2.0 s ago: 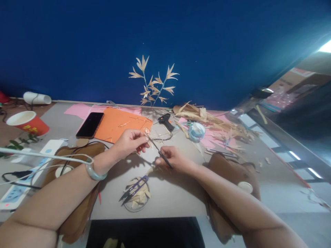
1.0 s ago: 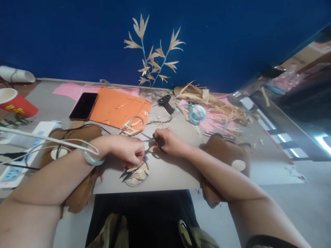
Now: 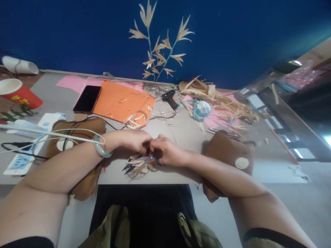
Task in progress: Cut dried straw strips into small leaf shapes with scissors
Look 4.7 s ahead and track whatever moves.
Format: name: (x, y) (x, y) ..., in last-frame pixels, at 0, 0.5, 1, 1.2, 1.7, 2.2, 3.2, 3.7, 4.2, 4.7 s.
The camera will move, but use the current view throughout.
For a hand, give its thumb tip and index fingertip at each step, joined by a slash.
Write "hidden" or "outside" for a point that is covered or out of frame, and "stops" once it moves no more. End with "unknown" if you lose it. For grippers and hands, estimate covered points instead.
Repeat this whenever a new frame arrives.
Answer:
black-handled scissors: (153, 156) (158, 140) (156, 141) (156, 140) (159, 136) (155, 138) (149, 140) (153, 146) (151, 140) (162, 128)
right hand: (151, 159)/(155, 155) (150, 153)/(162, 144) (147, 155)/(153, 145) (147, 153)/(152, 144) (149, 151)/(155, 142) (151, 155)/(155, 146) (151, 152)/(161, 144) (151, 151)/(160, 148) (152, 151)/(161, 144) (153, 138)/(164, 134)

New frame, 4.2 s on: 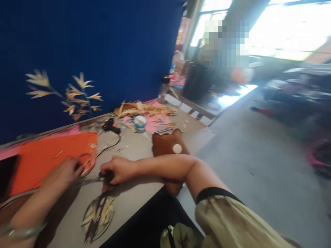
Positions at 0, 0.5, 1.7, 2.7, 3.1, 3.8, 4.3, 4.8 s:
black-handled scissors: (98, 179) (106, 161) (111, 146) (110, 146) (111, 146) (106, 158) stops
small straw piece: hidden hidden (90, 159) (95, 160) (96, 159) (87, 150) stops
left hand: (83, 164)/(81, 168) (81, 160)/(80, 160) (90, 154)/(90, 155) (97, 157)/(92, 158) (93, 153)/(94, 155) (87, 151)/(87, 153) stops
right hand: (104, 190)/(111, 176) (100, 176)/(111, 164) (99, 162)/(107, 155) (97, 164)/(107, 156) (97, 162)/(108, 154) (99, 171)/(112, 163) (97, 172)/(111, 166) (97, 173)/(112, 166)

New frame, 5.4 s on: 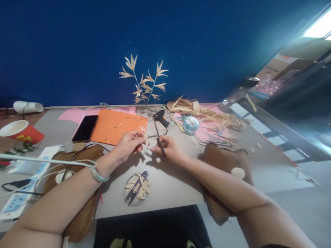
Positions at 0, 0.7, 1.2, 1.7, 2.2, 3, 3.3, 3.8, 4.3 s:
black-handled scissors: (159, 138) (165, 137) (167, 136) (154, 148) (154, 147) (154, 146) (154, 146) (154, 146) (166, 134)
small straw piece: (147, 141) (149, 145) (150, 143) (139, 128) (139, 128) (142, 131) (143, 132) (143, 131) (151, 146)
left hand: (148, 138)/(145, 139) (150, 143)/(147, 136) (151, 141)/(147, 144) (143, 130)/(140, 134) (143, 131)/(140, 134) (145, 134)/(144, 139) (147, 137)/(146, 142) (147, 137)/(146, 143) (150, 148)/(148, 148)
right hand: (150, 150)/(160, 147) (153, 146)/(159, 143) (152, 143)/(160, 142) (146, 157)/(157, 154) (146, 158)/(158, 154) (148, 154)/(157, 154) (148, 156)/(158, 155) (148, 155)/(158, 156) (151, 148)/(159, 143)

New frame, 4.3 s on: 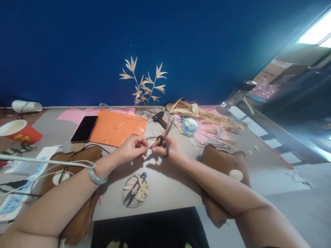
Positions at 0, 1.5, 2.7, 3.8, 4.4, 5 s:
black-handled scissors: (165, 136) (152, 149) (152, 148) (159, 139) stops
small straw piece: (150, 147) (142, 132) (141, 133) hidden hidden hidden
left hand: (149, 149)/(148, 149) (143, 132)/(139, 134) (142, 131)/(137, 134) (128, 141)/(127, 143) (124, 143)/(123, 144) (130, 133)/(127, 135)
right hand: (151, 149)/(158, 145) (146, 159)/(154, 157) (147, 155)/(157, 156) (151, 145)/(159, 148) stops

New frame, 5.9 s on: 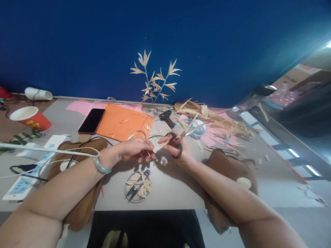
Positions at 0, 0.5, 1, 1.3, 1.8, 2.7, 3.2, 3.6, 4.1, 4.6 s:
black-handled scissors: (181, 138) (179, 138) (175, 141) (178, 138) (175, 140) (159, 145) stops
small straw piece: (158, 147) (156, 149) (156, 148) (157, 148) (154, 154) (153, 139) stops
left hand: (157, 148)/(153, 152) (157, 149)/(154, 153) (159, 150)/(157, 146) (157, 151)/(156, 147) (157, 148)/(154, 148) (155, 135)/(151, 135) stops
right hand: (163, 146)/(169, 139) (161, 147)/(167, 142) (159, 148)/(166, 145) (160, 145)/(167, 143) (159, 147)/(165, 144) (153, 154)/(162, 156) stops

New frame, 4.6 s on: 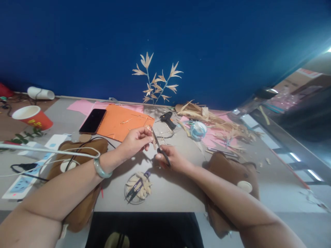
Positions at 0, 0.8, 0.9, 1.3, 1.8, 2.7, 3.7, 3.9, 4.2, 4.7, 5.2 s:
black-handled scissors: (159, 147) (163, 138) (162, 137) (163, 136) (163, 158) (153, 161) (155, 160) (159, 160) (165, 154) (156, 159) (155, 161)
purple thread snips: (138, 187) (138, 187) (138, 187) (138, 187) (138, 187) (138, 187) (136, 186) (136, 185) (138, 173) (140, 188) (138, 186)
small straw piece: (154, 141) (148, 156) (146, 159) (146, 157) hidden hidden hidden hidden hidden hidden hidden
left hand: (155, 137)/(151, 137) (149, 152)/(150, 151) (149, 155)/(150, 153) (148, 153)/(150, 151) (143, 150)/(148, 146) (138, 174)/(137, 173) (138, 173)/(136, 173) (138, 171)/(135, 173) (139, 171)/(135, 172) (137, 172)/(137, 173) (141, 160)/(143, 163)
right hand: (154, 155)/(162, 158) (165, 144)/(167, 142) (164, 143)/(165, 141) (164, 142)/(166, 140) (154, 165)/(159, 160) (149, 172)/(157, 164) (147, 176)/(154, 165) (149, 176)/(154, 163) (150, 169)/(158, 159) (150, 178)/(155, 166) (148, 171)/(157, 163)

